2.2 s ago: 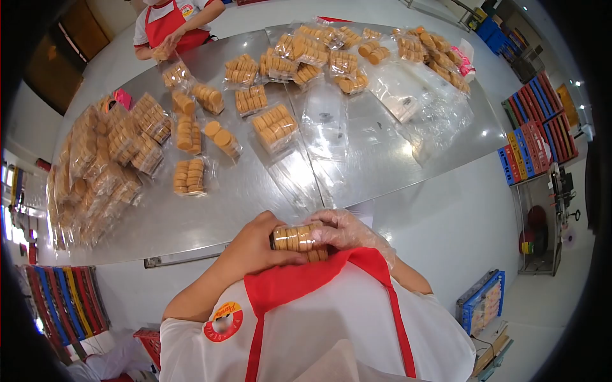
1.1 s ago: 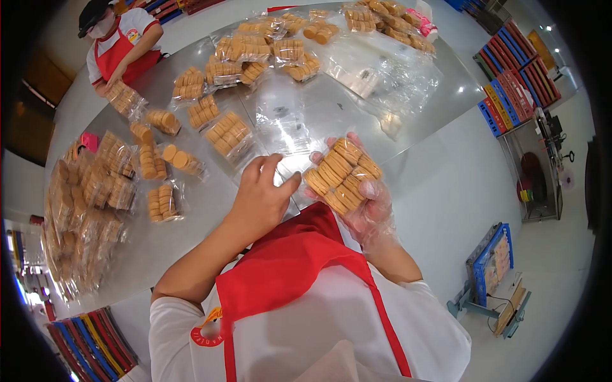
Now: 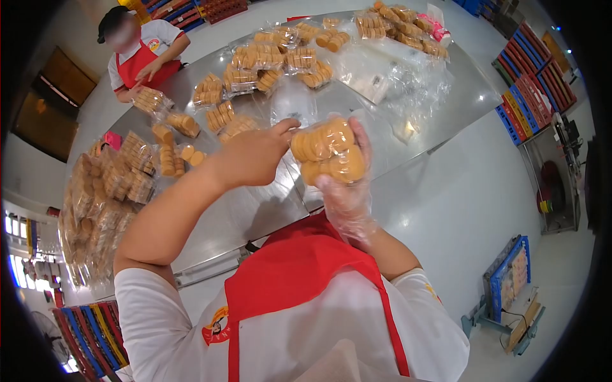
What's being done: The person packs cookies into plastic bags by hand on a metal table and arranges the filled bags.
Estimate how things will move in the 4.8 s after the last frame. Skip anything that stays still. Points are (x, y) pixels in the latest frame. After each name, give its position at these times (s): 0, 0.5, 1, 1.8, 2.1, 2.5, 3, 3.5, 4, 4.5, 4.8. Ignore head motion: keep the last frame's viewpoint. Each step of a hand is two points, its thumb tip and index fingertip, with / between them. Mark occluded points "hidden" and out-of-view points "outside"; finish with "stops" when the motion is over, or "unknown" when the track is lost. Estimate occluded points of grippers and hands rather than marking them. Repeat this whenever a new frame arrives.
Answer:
small wrapped cookie pack: (328, 152) (319, 183) (286, 170) (257, 132) (254, 160) (248, 163) (256, 158) stops
long clear bag of cookies: (256, 137) (253, 148) (271, 164) (266, 126) (255, 150) (251, 152) (249, 144) stops
small wrapped cookie pack: (300, 59) (300, 59) (300, 59) (300, 59) (300, 59) (300, 59) (300, 59) (301, 59) (305, 72) (271, 201) (284, 230)
left hand: (267, 164)/(297, 137) (299, 186)/(315, 153) (324, 210)/(338, 180) (281, 190)/(275, 183) (278, 208)/(277, 200) (267, 216)/(265, 221) (260, 215)/(254, 216) (248, 210)/(244, 214) (247, 214)/(243, 216) (257, 185)/(251, 165) (259, 205)/(264, 208)
right hand: (320, 177)/(350, 120) (299, 196)/(309, 156) (300, 172)/(287, 169) (262, 147)/(261, 122) (250, 176)/(236, 158) (259, 192)/(245, 171) (273, 215)/(268, 210) (310, 80)/(309, 68) (309, 46)/(306, 43) (257, 159)/(260, 156) (278, 194)/(278, 197)

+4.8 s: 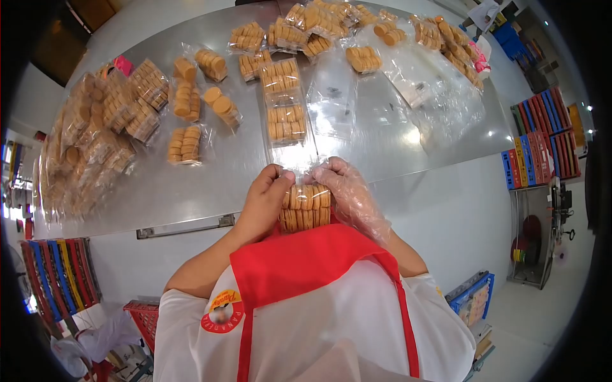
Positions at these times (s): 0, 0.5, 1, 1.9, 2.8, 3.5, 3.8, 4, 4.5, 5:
long clear bag of cookies: (284, 107) (284, 107) (284, 107) (284, 107) (289, 106) (305, 128) (305, 127) (304, 128) (297, 118) (280, 83)
small wrapped cookie pack: (305, 206) (304, 212) (297, 216) (295, 205) (317, 178) (329, 148) (330, 151) (325, 152) hidden hidden
left hand: (290, 174)/(292, 178) (291, 191)/(296, 186) (278, 204)/(287, 194) (292, 180)/(298, 175) (295, 167)/(312, 146) (345, 188)/(354, 165) (345, 188)/(356, 165) (344, 191)/(353, 169) (347, 175)/(357, 150) (259, 50)/(230, 14)
right hand: (318, 168)/(314, 171) (323, 184)/(320, 184) (314, 198)/(302, 196) (287, 215)/(293, 164) (321, 167)/(308, 157) (348, 157)/(346, 149) (344, 151)/(352, 152) (352, 159)/(338, 149) (324, 137)/(326, 133) (285, 39)/(295, 33)

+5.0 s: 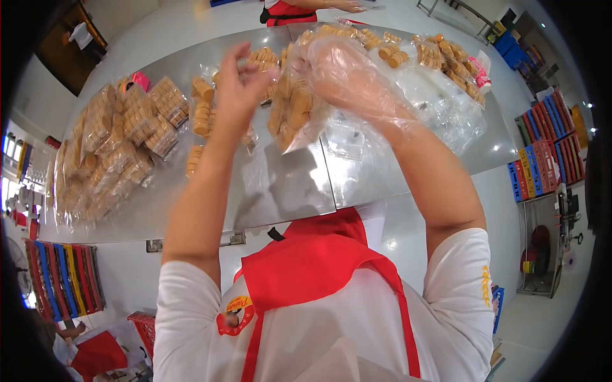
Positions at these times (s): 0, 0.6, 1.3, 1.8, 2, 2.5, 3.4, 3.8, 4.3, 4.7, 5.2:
long clear bag of cookies: (295, 107) (293, 151) (294, 149) (287, 139) (288, 137) (282, 166) (238, 211) (215, 230) (214, 214) (230, 211) (236, 208)
left hand: (278, 77)/(250, 42) (290, 178)/(264, 134) (303, 180)/(270, 136) (279, 159)/(265, 143) (276, 154)/(270, 149) (275, 175)/(275, 172) (202, 196)/(235, 196) (193, 221)/(215, 211) (188, 208)/(207, 193) (198, 215)/(221, 208) (200, 209)/(222, 203)
right hand: (301, 68)/(309, 62) (347, 121)/(334, 117) (306, 174)/(316, 133) (311, 144)/(312, 135) (314, 135)/(313, 134) (307, 168)/(313, 164) (227, 215)/(215, 210) (207, 251)/(199, 233) (326, 164)/(332, 170) (338, 154)/(342, 163) (348, 148)/(354, 160)

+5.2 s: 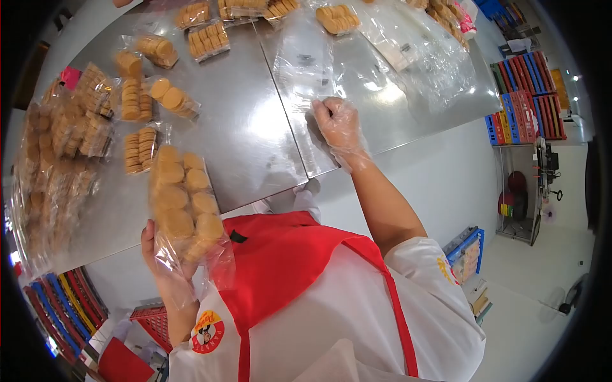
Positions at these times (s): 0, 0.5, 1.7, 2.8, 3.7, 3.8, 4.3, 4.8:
long clear bag of cookies: (186, 207) (141, 239) (128, 297) hidden hidden hidden hidden hidden
left hand: (146, 223)/(170, 203) (134, 235)/(153, 209) (131, 288)/(136, 260) unknown
right hand: (316, 103)/(325, 117) (317, 100)/(325, 111) (320, 100)/(328, 114) (95, 245)/(110, 249) (182, 260)/(188, 272) (201, 260)/(205, 271) (216, 248)/(220, 255) (269, 267)/(271, 272)

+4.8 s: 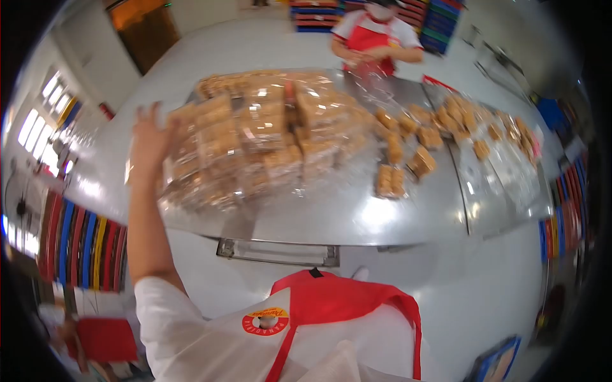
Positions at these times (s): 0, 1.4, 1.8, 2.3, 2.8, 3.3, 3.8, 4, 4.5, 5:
stack of empty clear bags: (475, 180) (487, 174) (491, 171) (490, 174) (476, 178) (518, 186) (501, 184) (487, 174) (517, 177) (517, 177)
empty clear plastic bag: hidden hidden hidden hidden hidden hidden (492, 202) (492, 202) (491, 202) (520, 188)
left hand: (171, 119)/(157, 105) (475, 170)/(462, 161) (470, 170)/(464, 164) (460, 170)/(459, 164) (439, 186)/(436, 182) (487, 189)/(477, 183) (463, 199)/(457, 197) (441, 198)/(434, 194) (482, 202)/(477, 194) (515, 170)/(513, 173)
right hand: (401, 309)/(398, 315) (504, 203)/(501, 207) (503, 200)/(501, 204) (502, 198)/(500, 201) (496, 194)/(498, 183) (495, 194)/(490, 198) (482, 175)/(474, 180) (487, 190)/(487, 181) (503, 187)/(504, 182) (522, 178)/(518, 184)

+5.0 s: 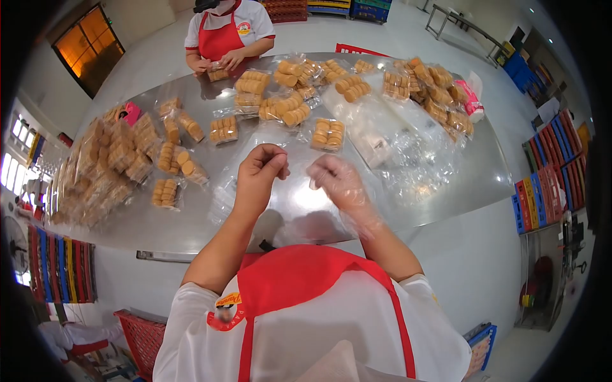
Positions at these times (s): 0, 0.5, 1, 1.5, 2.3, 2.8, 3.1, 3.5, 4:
empty clear plastic bag: (301, 186) (288, 201) (291, 205) (303, 217) (317, 211) (312, 198) (311, 197) (306, 195) (314, 182)
left hand: (283, 155)/(284, 159) (259, 158)/(264, 184) (270, 184)/(280, 195) (285, 205)/(293, 210) (305, 200)/(307, 204) (299, 191)/(303, 190) (302, 190)/(304, 192) (291, 186)/(293, 186) (277, 180)/(306, 149)
right hand: (310, 166)/(312, 177) (272, 203)/(275, 208) (298, 182)/(293, 182) (301, 194)/(297, 193) (310, 183)/(309, 182) (310, 174)/(309, 171) (310, 174)/(309, 171) (308, 185)/(313, 177) (334, 173)/(335, 167)

